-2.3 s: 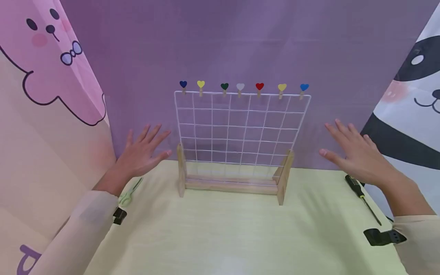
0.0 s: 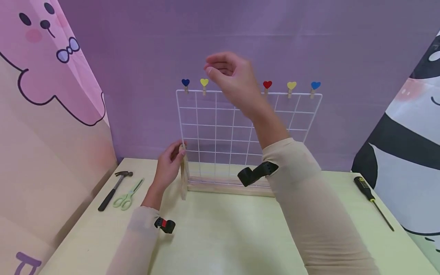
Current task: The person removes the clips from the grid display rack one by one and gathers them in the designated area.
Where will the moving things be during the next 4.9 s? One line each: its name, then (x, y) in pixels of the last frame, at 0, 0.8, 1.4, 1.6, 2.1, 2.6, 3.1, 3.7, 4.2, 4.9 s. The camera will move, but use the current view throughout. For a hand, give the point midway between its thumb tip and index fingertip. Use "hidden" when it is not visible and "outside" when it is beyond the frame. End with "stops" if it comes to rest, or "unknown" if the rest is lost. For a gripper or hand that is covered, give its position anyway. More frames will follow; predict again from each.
dark blue heart clip: (186, 84) (186, 84) (185, 84) (185, 84) (186, 85) (186, 72) (228, 81) (288, 150) (305, 175) (305, 194)
right hand: (215, 70) (199, 74) (197, 82) (196, 83) (195, 84) (197, 71) (238, 81) (293, 148) (311, 171) (307, 188)

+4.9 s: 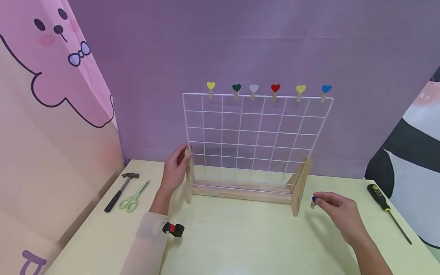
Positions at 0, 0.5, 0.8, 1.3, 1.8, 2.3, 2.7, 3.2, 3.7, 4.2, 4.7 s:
dark blue heart clip: (314, 201) (310, 207) (308, 207) (307, 208) (306, 209) stops
right hand: (317, 195) (314, 201) (312, 202) (311, 204) (311, 205) (313, 203) (326, 188) (336, 148) (326, 113) (297, 88) (268, 78)

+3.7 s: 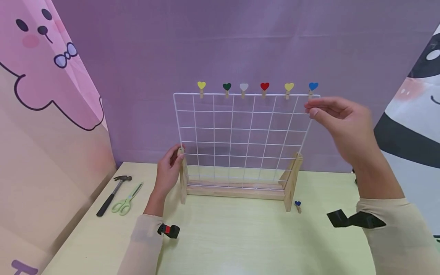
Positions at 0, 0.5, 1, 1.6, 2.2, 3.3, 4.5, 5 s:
yellow heart clip: (201, 87) (201, 87) (201, 87) (201, 87) (201, 87) (201, 88) (203, 80) (214, 75)
right hand: (314, 110) (285, 86) (257, 77) (227, 67) (212, 75) (211, 86) (212, 80) (222, 76)

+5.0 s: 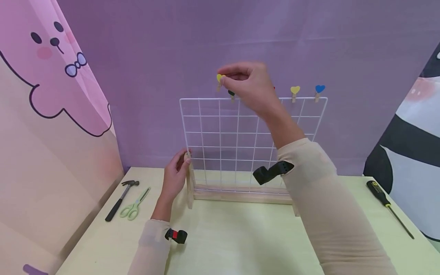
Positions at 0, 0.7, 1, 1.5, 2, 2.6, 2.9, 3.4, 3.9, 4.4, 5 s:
yellow heart clip: (219, 79) (251, 99) (275, 115) (300, 139) (311, 181) (318, 202) (320, 205) (321, 209) (320, 209) stops
right hand: (228, 80) (258, 98) (280, 113) (305, 138) (315, 177) (322, 197) (324, 199) (323, 204) stops

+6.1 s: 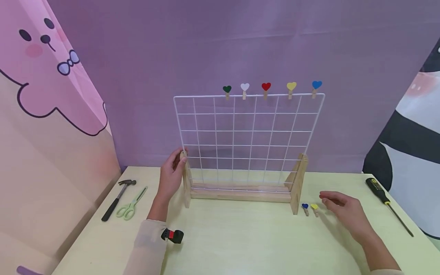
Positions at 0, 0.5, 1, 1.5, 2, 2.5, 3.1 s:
right hand: (325, 193) (333, 164) (332, 138) (321, 123) (303, 102) (280, 87) (254, 80)

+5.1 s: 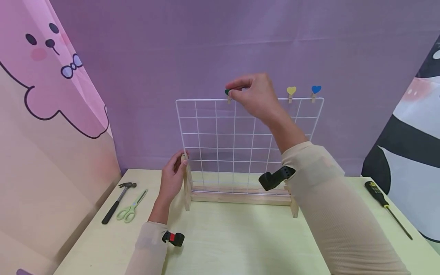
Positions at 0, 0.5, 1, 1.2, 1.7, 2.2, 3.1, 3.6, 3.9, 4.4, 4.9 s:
dark green heart clip: (228, 94) (229, 86) (233, 82) (241, 89) (272, 112) (298, 139) (325, 187) (328, 200) (325, 207) stops
right hand: (236, 94) (237, 86) (240, 83) (248, 89) (277, 111) (303, 139) (330, 183) (332, 195) (328, 203) stops

